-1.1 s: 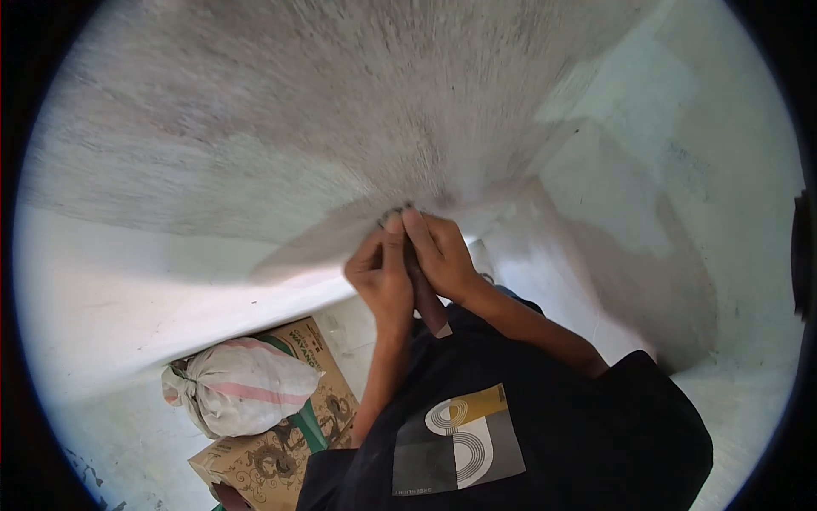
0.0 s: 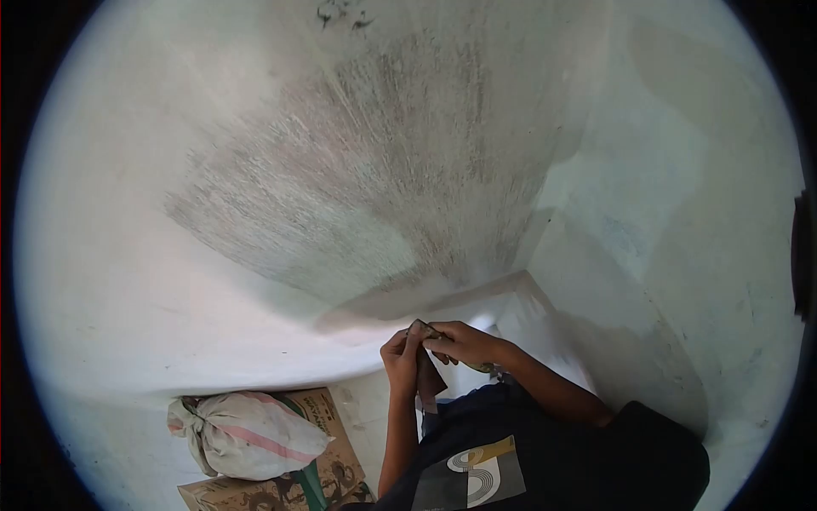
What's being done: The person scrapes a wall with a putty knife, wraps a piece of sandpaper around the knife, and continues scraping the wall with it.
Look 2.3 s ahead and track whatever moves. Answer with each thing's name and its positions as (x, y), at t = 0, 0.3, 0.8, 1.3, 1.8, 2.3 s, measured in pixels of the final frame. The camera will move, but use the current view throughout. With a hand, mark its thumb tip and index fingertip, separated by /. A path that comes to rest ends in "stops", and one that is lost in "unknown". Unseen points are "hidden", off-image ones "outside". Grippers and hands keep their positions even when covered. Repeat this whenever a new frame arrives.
metal putty knife: (435, 335) (425, 360) (439, 317) (433, 307) stops
reddish-brown sandpaper: (428, 372) (416, 389) (443, 365) (448, 347) (444, 331) (440, 325)
left hand: (416, 328)/(424, 331) (401, 348)/(413, 355) (435, 322)/(443, 322) (427, 307)/(449, 307) (427, 308)/(448, 311) (424, 300)/(444, 304)
right hand: (427, 339)/(430, 349) (430, 366)/(433, 374) (449, 319)/(437, 327) (438, 307)/(436, 328) (437, 310)/(433, 328) (435, 301)/(432, 320)

